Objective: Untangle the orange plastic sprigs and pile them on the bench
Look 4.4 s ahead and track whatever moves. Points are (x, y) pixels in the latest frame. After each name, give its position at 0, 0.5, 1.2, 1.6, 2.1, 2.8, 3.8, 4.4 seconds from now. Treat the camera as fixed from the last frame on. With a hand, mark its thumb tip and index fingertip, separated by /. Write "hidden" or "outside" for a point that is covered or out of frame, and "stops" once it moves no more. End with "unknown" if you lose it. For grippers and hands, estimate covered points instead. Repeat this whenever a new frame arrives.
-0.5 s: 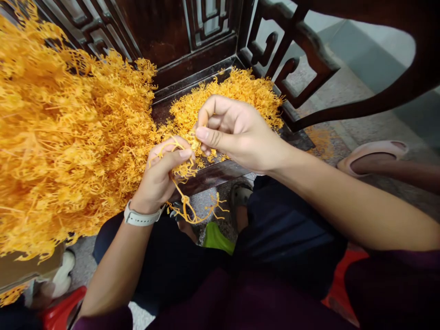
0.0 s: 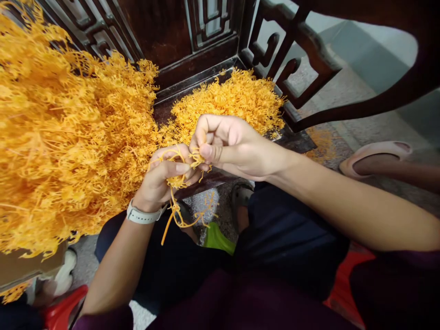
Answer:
orange plastic sprig: (179, 183) (183, 183) (173, 185) (180, 181) (182, 171) (188, 161) (159, 164) (178, 124)
left hand: (191, 166)/(190, 170) (193, 157)/(192, 164) (182, 146)/(174, 166) (182, 141)/(183, 152) (177, 130)/(184, 135) (178, 129)/(182, 134) (153, 107)/(158, 116) (159, 73)/(168, 75)
right hand: (196, 154)/(205, 148) (195, 144)/(208, 140) (195, 137)/(214, 134) (193, 124)/(205, 116) (203, 113)/(208, 119) (181, 127)/(194, 128) (225, 78)/(232, 81) (192, 81)/(197, 97)

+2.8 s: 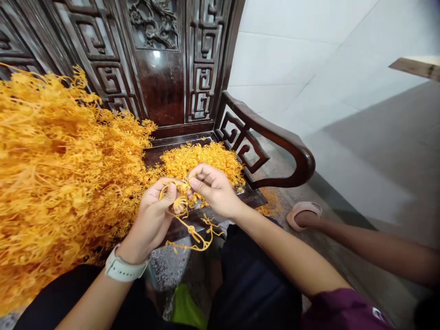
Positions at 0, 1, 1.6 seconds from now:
orange plastic sprig: (184, 209) (158, 209) (177, 177)
left hand: (181, 184)/(180, 187) (166, 166)/(164, 170) (172, 145)/(177, 146)
right hand: (185, 184)/(190, 183) (209, 150)/(213, 153) (194, 155)/(193, 162)

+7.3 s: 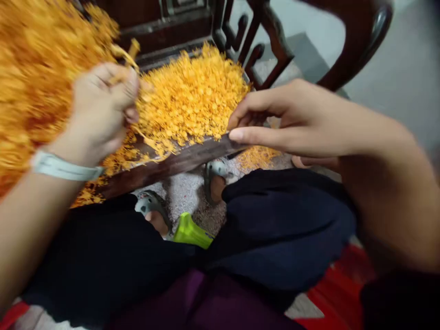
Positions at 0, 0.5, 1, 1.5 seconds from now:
orange plastic sprig: hidden (148, 94) (88, 77) (64, 77)
right hand: (235, 139)/(233, 137) (129, 58)/(159, 82) (129, 105)/(150, 112) (157, 40)/(165, 41)

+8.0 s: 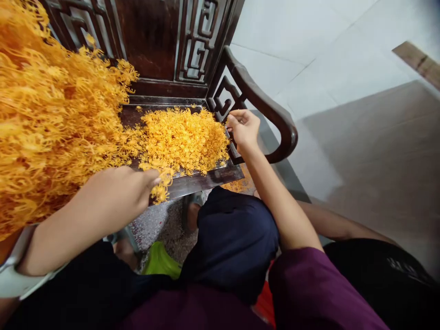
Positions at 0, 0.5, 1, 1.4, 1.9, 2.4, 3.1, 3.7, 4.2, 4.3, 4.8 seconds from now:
orange plastic sprig: (159, 176) (146, 149) (158, 144) (156, 151) (156, 148) (137, 172) (154, 175) (163, 182) (171, 185) (179, 189) (191, 202)
left hand: (149, 186)/(145, 192) (147, 166)/(144, 174) (159, 162)/(128, 189) (158, 147)/(155, 165) (150, 152)/(133, 176) (144, 155)/(127, 177) (136, 168)/(135, 187) (159, 155)/(165, 170) (164, 135)/(175, 147) (176, 135)/(183, 149) (196, 154)/(193, 170)
right hand: (228, 112)/(230, 112) (195, 121)/(194, 109) (176, 136)/(176, 138) (168, 166)/(188, 173) (183, 140)/(194, 158) (207, 127)/(214, 118) (187, 150)/(194, 150) (209, 103)/(206, 121) (185, 120)/(190, 140) (199, 105)/(201, 133) (211, 89)/(220, 123)

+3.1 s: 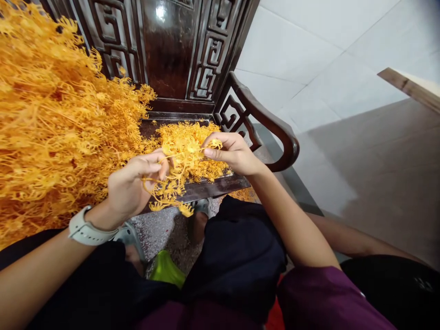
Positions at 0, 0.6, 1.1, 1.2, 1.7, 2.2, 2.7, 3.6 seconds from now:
orange plastic sprig: (175, 174) (180, 182) (187, 185) (194, 188) (204, 200) (233, 224) (181, 176) (183, 183)
left hand: (163, 167)/(162, 182) (178, 159)/(182, 172) (183, 143)/(191, 153) (193, 143)/(198, 154) (209, 158)/(206, 172) (237, 169)/(233, 190) (186, 131)/(185, 146) (178, 162)/(179, 172)
right hand: (202, 155)/(206, 156) (219, 118)/(216, 133) (201, 131)/(202, 148) (212, 120)/(212, 142) (221, 108)/(228, 134) unknown

